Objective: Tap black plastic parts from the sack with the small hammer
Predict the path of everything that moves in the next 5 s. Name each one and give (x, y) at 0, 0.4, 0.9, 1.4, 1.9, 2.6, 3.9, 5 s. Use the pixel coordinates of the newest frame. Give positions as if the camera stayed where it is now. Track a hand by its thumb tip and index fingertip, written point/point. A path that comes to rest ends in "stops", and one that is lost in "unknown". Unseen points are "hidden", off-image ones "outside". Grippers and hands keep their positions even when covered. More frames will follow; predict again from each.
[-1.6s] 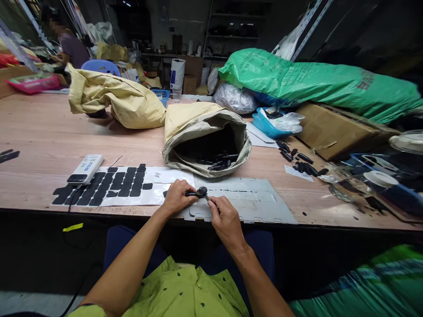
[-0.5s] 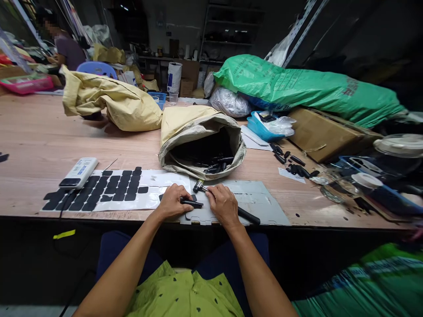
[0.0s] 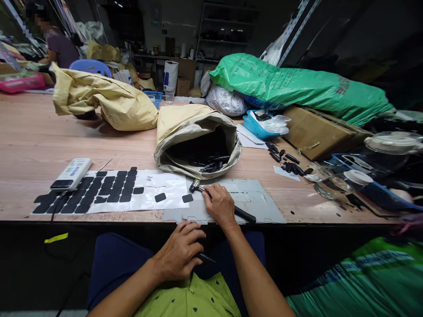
black plastic part: hidden hidden hidden hidden (199, 163) (188, 193) (188, 196) hidden
left hand: (199, 261)/(204, 255) (181, 254)/(184, 249) (213, 242)/(213, 242) (209, 169)/(207, 167) (200, 168)/(198, 165) (189, 196)/(187, 193) (189, 199)/(188, 196) unknown

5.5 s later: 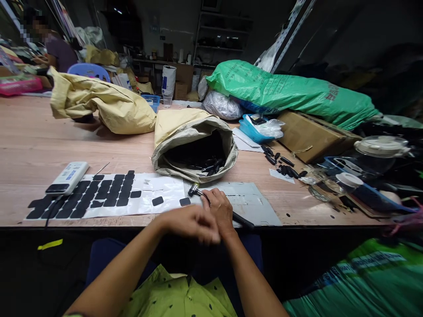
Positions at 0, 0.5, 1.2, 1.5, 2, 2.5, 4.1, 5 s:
small hammer with black handle: (202, 195) (202, 194) (204, 194) (204, 194) (203, 202) (197, 202) (207, 194) (207, 195)
left hand: (219, 237)/(217, 241) (198, 179)/(202, 178) (188, 202)/(188, 196) (190, 202)/(188, 196) (190, 201)/(190, 196) (190, 202)/(189, 183) (189, 264)/(189, 257) (211, 164)/(209, 163)
right hand: (204, 196)/(202, 193) (203, 196)/(202, 192) (205, 195)/(206, 195) (206, 196)/(204, 195) (205, 207)/(201, 200) (200, 205)/(195, 200) (209, 197)/(208, 195) (209, 197)/(208, 194)

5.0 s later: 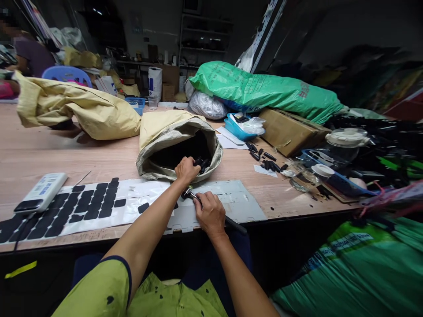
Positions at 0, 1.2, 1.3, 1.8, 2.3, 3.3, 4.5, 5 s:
small hammer with black handle: (195, 197) (194, 200) (194, 200) (187, 201) (191, 194) stops
black plastic part: (197, 164) (176, 198) (176, 198) (175, 199) (174, 198) hidden hidden hidden
left hand: (198, 166)/(196, 164) (176, 201)/(177, 198) (176, 201)/(177, 198) (176, 201)/(177, 197) (176, 201)/(177, 197) (173, 266)/(178, 257) (206, 162)/(207, 158) (194, 165)/(198, 159)
right hand: (197, 198)/(196, 196) (197, 203)/(193, 201) (196, 203)/(193, 199) (191, 204)/(186, 201) (192, 194)/(191, 192) stops

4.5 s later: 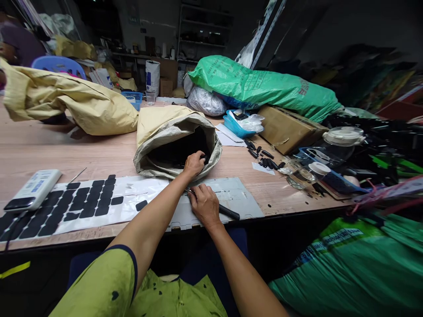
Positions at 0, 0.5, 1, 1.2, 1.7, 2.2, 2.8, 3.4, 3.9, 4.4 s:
small hammer with black handle: (193, 192) (192, 191) (191, 191) (192, 191) (195, 200) (189, 205) (187, 197) (192, 194) stops
black plastic part: (203, 157) (197, 160) (173, 198) (174, 200) (174, 201) (174, 200) (174, 199) (177, 208) (191, 269) hidden
left hand: (204, 159)/(206, 156) (192, 163)/(196, 157) (167, 199)/(175, 194) (169, 202)/(176, 196) (175, 203)/(176, 200) (176, 203)/(177, 201) (175, 203)/(177, 200) (178, 212)/(178, 208) (189, 274)/(191, 266) (181, 263)/(182, 251)
right hand: (191, 192)/(192, 192) (190, 192)/(192, 191) (191, 192)/(193, 193) (192, 192)/(195, 193) (198, 204)/(195, 200) (193, 210)/(187, 197) (191, 200)/(188, 192) (194, 196)/(192, 193) stops

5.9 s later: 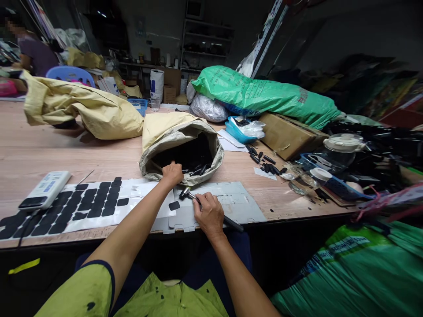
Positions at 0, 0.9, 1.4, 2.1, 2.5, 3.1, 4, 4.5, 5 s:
small hammer with black handle: (194, 198) (193, 197) (192, 205) (184, 206) (194, 195) stops
left hand: (178, 174)/(180, 171) (176, 204)/(177, 201) (177, 203)/(177, 201) (176, 205)/(177, 202) stops
right hand: (196, 199)/(195, 196) (197, 198)/(195, 196) (196, 208)/(192, 203) (188, 211)/(184, 204) (197, 197)/(195, 194) stops

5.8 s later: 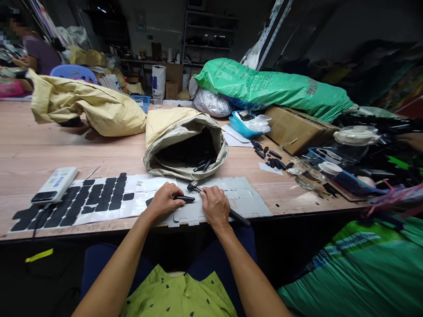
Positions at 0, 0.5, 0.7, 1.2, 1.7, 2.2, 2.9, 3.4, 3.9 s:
small hammer with black handle: (201, 190) (204, 192) (201, 196) (192, 198) (201, 191) stops
black plastic part: (184, 198) (185, 194) (186, 193) (182, 193) (186, 199) (184, 198) (185, 192) (192, 251) hidden
left hand: (184, 202)/(183, 198) (185, 197)/(185, 193) (185, 197)/(186, 193) (185, 197)/(185, 195) (185, 201)/(186, 198) (182, 202)/(185, 198) (184, 194)/(187, 195) (192, 256)/(190, 258) unknown
right hand: (203, 192)/(202, 190) (206, 194)/(204, 192) (203, 199)/(200, 197) (196, 200)/(193, 198) (204, 191)/(203, 190) stops

